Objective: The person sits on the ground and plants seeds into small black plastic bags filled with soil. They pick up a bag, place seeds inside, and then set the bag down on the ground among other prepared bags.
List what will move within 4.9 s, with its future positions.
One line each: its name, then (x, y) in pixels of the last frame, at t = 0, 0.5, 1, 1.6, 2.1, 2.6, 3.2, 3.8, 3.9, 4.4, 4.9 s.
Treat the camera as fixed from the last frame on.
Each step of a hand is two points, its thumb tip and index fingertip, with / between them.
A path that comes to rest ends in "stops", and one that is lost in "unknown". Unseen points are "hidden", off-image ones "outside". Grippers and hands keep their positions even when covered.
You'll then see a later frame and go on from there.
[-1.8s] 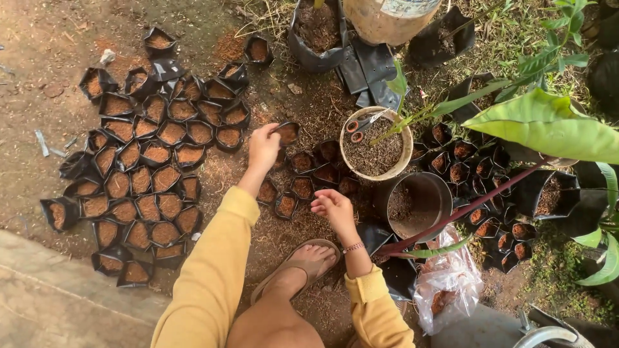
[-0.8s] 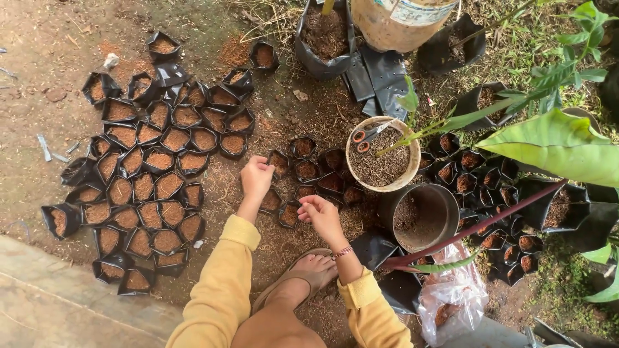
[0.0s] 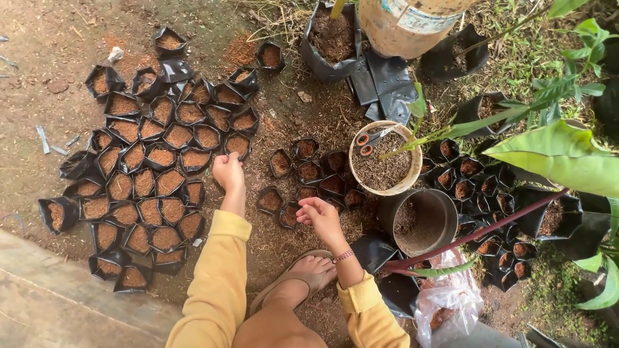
small black soil-filled bag: (236, 146) (281, 161) (459, 255) outside outside outside outside outside outside outside outside
left hand: (236, 151)/(232, 156) (268, 157)/(258, 158) (419, 252)/(424, 195) outside outside outside outside outside outside outside outside
right hand: (306, 206)/(300, 203) (315, 210)/(308, 205) (463, 269)/(452, 251) outside outside outside outside outside outside outside outside

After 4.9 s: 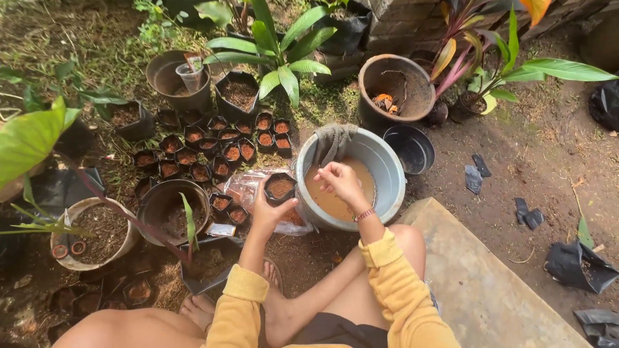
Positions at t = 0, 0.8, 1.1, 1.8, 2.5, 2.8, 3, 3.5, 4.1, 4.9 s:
small black soil-filled bag: (280, 188) (290, 191) stops
left hand: (298, 203)/(275, 177) (305, 205)/(285, 179) stops
right hand: (320, 170)/(321, 178) (329, 196)/(329, 197) (312, 166)/(307, 175) (325, 192)/(324, 197) (304, 166)/(298, 175) (317, 159)/(309, 163) (331, 185)/(326, 188) (332, 195)/(334, 196) (290, 177)/(285, 184) (324, 196)/(322, 202)

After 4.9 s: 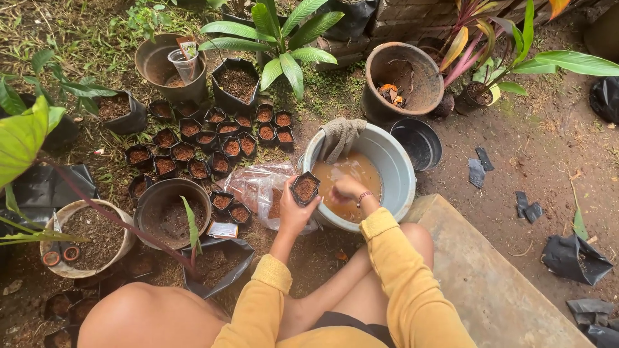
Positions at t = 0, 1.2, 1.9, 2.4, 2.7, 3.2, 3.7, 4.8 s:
small black soil-filled bag: (306, 189) (304, 190) (305, 192) (302, 192) (277, 189) outside outside (101, 329)
left hand: (320, 199)/(300, 176) (319, 200)/(299, 178) (324, 199)/(302, 178) (323, 201)/(301, 178) (302, 195)/(275, 172) (51, 193)/outside outside (87, 344)/(96, 338)
right hand: (334, 189)/(331, 195) (329, 188)/(336, 192) (314, 170)/(310, 183) (312, 177)/(305, 179) (294, 164)/(281, 158) (217, 175)/(208, 159) (122, 304)/(109, 302) (145, 300)/(131, 302)

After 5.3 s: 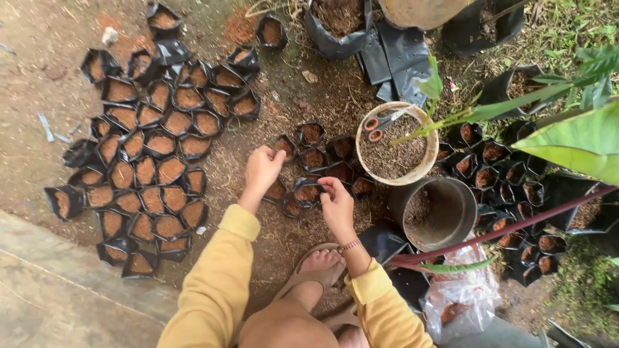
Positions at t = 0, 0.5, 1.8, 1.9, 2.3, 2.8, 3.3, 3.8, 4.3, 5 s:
small black soil-filled bag: (308, 192) (291, 165) hidden hidden (344, 192) hidden hidden hidden hidden hidden
small black soil-filled bag: (283, 148) (260, 144) (310, 176) (325, 179) (423, 263) outside outside outside outside outside
left hand: (284, 154)/(275, 159) (256, 150)/(248, 152) (297, 171)/(305, 154) (321, 210)/(315, 157) (409, 291)/(435, 242) outside outside outside outside outside
right hand: (326, 197)/(318, 183) (307, 172)/(301, 157) (328, 179)/(327, 165) (342, 185)/(343, 171) (438, 268)/(445, 253) outside (475, 327)/(463, 320) outside outside (470, 341)/(463, 339)

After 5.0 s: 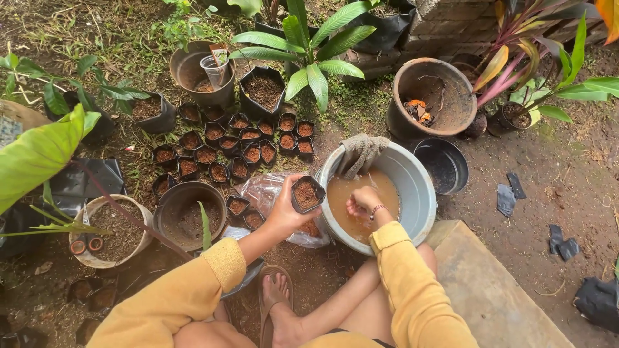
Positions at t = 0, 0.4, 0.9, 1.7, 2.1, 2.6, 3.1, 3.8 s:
right hand: (351, 198)/(349, 204) (320, 165)/(317, 179) (337, 158)/(330, 164) (345, 175)/(340, 185) (299, 177)/(297, 191) (319, 162)/(310, 165) (339, 208)/(345, 210) (300, 193)/(299, 199)

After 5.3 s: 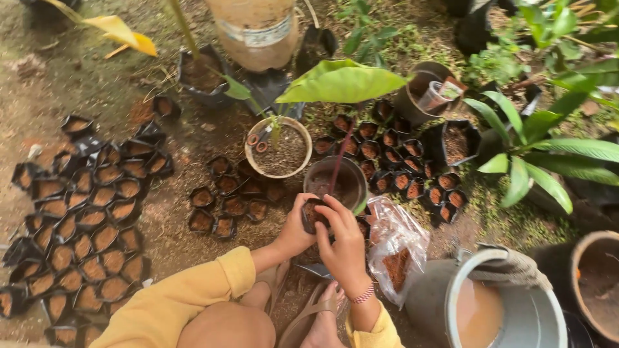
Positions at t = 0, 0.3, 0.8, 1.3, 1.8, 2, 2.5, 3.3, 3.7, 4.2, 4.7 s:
small black soil-filled bag: (315, 215) (257, 203) (207, 186) (193, 173) (202, 175) (201, 174) (202, 173) (202, 173) (202, 173) (202, 173) hidden
small black soil-filled bag: (160, 164) (160, 164) (160, 164) (160, 164) (160, 164) (160, 164) (165, 167) (199, 159) (259, 184) (376, 236) (485, 269)
left hand: (328, 232)/(317, 200) (278, 216)/(259, 192) (222, 193)/(207, 175) (190, 170)/(193, 172) (201, 182)/(199, 176) (200, 178)/(197, 176) (167, 176)/(172, 181) (205, 172)/(196, 177) (280, 215)/(273, 160) (380, 259)/(383, 217) (471, 289)/(470, 235)
right hand: (318, 222)/(315, 208) (277, 208)/(271, 200) (232, 196)/(223, 181) (210, 182)/(205, 168) (214, 188)/(216, 180) (213, 187)/(213, 179) (204, 186)/(200, 179) (219, 157)/(223, 151) (285, 172)/(276, 166) (377, 216)/(387, 217) (515, 266)/(508, 252)

